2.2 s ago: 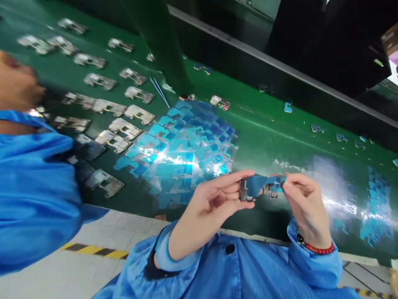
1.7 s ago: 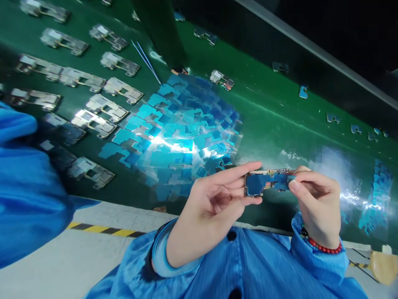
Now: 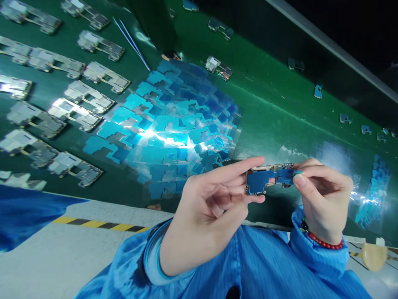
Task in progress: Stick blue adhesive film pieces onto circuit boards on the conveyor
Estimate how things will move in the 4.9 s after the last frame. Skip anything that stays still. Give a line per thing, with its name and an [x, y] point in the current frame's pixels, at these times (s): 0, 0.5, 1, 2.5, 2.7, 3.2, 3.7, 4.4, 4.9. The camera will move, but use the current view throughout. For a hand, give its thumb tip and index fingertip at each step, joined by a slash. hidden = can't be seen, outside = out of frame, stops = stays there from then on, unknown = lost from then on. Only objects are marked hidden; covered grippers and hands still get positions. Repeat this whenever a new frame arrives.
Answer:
circuit board with metal shields: [271, 178] [272, 176] [272, 177] [273, 176] [272, 176] [272, 174] [272, 172] stops
blue adhesive film piece: [271, 176] [272, 175] [272, 176] [272, 174] [272, 174] [272, 172] [272, 170] [269, 168] [271, 166]
left hand: [257, 198]/[267, 159] [259, 198]/[269, 159] [258, 197]/[270, 158] [263, 194]/[271, 158] [262, 194]/[269, 158] [271, 182]/[267, 157] [275, 177]/[268, 159] [264, 174]/[262, 152] [258, 170]/[264, 152]
right hand: [290, 179]/[297, 176] [292, 180]/[301, 178] [292, 181]/[300, 179] [292, 178]/[299, 175] [291, 178]/[298, 176] [290, 177]/[296, 176] [288, 175]/[293, 175] [287, 172]/[293, 171] [294, 169]/[296, 167]

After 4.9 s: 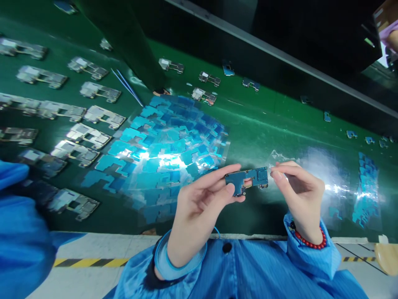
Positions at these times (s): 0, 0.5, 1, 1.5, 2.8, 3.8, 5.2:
circuit board with metal shields: [247, 180] [245, 177] [243, 174] [241, 172] [244, 175] [245, 183] [247, 181]
blue adhesive film piece: [247, 178] [245, 176] [243, 173] [241, 173] [257, 180] [251, 180] [251, 180]
left hand: [237, 182]/[240, 166] [230, 176]/[237, 166] [233, 175]/[236, 163] [230, 173]/[233, 161] [225, 177]/[232, 166] [243, 198]/[243, 169] [247, 195]/[244, 169]
right hand: [273, 176]/[272, 175] [266, 178]/[264, 169] [260, 177]/[259, 167] [257, 177]/[256, 168] [273, 186]/[277, 188] [268, 184]/[270, 183] [268, 182]/[271, 181]

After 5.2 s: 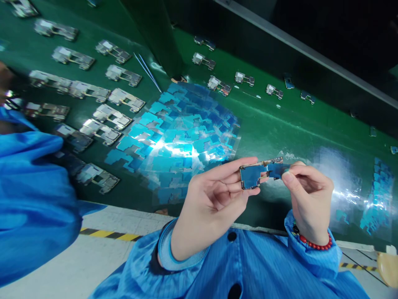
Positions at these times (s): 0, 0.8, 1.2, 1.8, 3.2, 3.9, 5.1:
circuit board with metal shields: [262, 173] [264, 172] [265, 171] [266, 170] [270, 168] [330, 117] [345, 124]
blue adhesive film piece: [264, 173] [265, 172] [267, 171] [268, 169] [270, 168] [330, 117] [345, 124]
left hand: [261, 187]/[259, 160] [262, 187]/[258, 159] [263, 184]/[259, 159] [262, 179]/[259, 161] [257, 178]/[257, 160] [246, 153]/[241, 148] [247, 155]/[247, 155]
right hand: [280, 177]/[284, 175] [279, 177]/[284, 175] [278, 177]/[283, 175] [278, 177]/[283, 176] [277, 168]/[278, 166] [325, 122]/[321, 131] [276, 109]/[279, 103]

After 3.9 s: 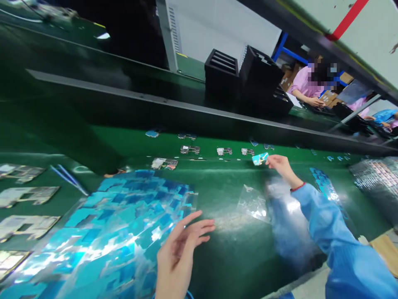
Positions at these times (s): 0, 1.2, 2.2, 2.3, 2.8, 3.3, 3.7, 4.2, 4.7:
circuit board with metal shields: [261, 159] [267, 168] stops
blue adhesive film piece: [261, 159] [267, 168] stops
circuit board with metal shields: [190, 150] [190, 150] [207, 150] [200, 159] outside outside outside outside outside
blue adhesive film piece: hidden hidden hidden hidden hidden [151, 250] [172, 270] [207, 201] [171, 275]
clear plastic backing sheet: hidden hidden hidden hidden [171, 268] [147, 267] [160, 276] [170, 264] hidden
left hand: [201, 223]/[200, 215] [205, 223]/[208, 219] [203, 222]/[206, 214] [196, 225]/[190, 209] outside/[122, 297] [155, 277]/[163, 276] [170, 273]/[183, 267] [168, 280]/outside [176, 291]/outside
right hand: [264, 158]/[266, 164] [228, 159]/[229, 154] [205, 154]/[211, 150] [199, 168]/[208, 162] [189, 264]/[180, 236] [180, 260]/[168, 251] [184, 276]/[177, 267] [209, 190]/[206, 201] outside/[179, 282]

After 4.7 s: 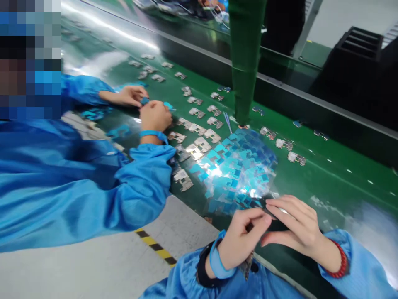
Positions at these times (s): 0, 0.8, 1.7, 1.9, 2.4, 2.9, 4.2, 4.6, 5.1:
circuit board with metal shields: [248, 264] [277, 232] [301, 205] [298, 210] [296, 212] [296, 212] [296, 210] [297, 209] [311, 207]
blue adhesive film piece: [261, 203] [302, 205] [297, 216] [295, 216] [295, 218] [295, 217] [294, 211] [294, 210] [309, 206]
left hand: [270, 214]/[259, 236] [274, 210]/[276, 223] [282, 220]/[292, 199] [284, 224]/[291, 200] [283, 225]/[291, 201] [283, 226]/[291, 201] [291, 217]/[292, 204] [289, 216]/[291, 203] [291, 212]/[287, 201]
right hand: [265, 241]/[268, 210] [318, 212]/[318, 215] [314, 221]/[317, 220] [314, 223]/[316, 220] [313, 223]/[316, 220] [313, 222]/[316, 220] [310, 221]/[313, 221] [307, 218]/[311, 218] [307, 218]/[304, 218]

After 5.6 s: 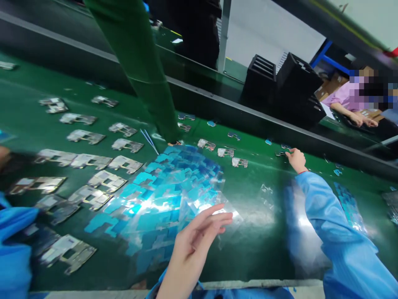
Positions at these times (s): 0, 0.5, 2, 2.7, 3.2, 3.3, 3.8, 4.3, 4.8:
circuit board with metal shields: [283, 154] [289, 161] stops
blue adhesive film piece: [283, 154] [289, 161] stops
blue adhesive film piece: hidden hidden [235, 182] [215, 216] [225, 135] [216, 130] [217, 128] [229, 212] [241, 214]
circuit board with metal shields: [183, 127] [183, 127] [183, 127] [183, 127] [183, 127] [183, 127] [202, 135] [202, 211] [220, 211]
left hand: [218, 219]/[223, 208] [201, 220]/[206, 221] [209, 215]/[196, 208] [210, 217]/[213, 236] [212, 213]/[211, 201] [214, 215]/[214, 206] [206, 215]/[210, 210] [215, 213]/[218, 205] [220, 216]/[218, 204]
right hand: [283, 148]/[286, 149] [223, 219]/[218, 211] [239, 177]/[238, 182] [227, 213]/[225, 203] [222, 136]/[223, 139] [216, 132]/[218, 130] [217, 140]/[218, 129] [235, 212]/[229, 201] [252, 204]/[252, 200]

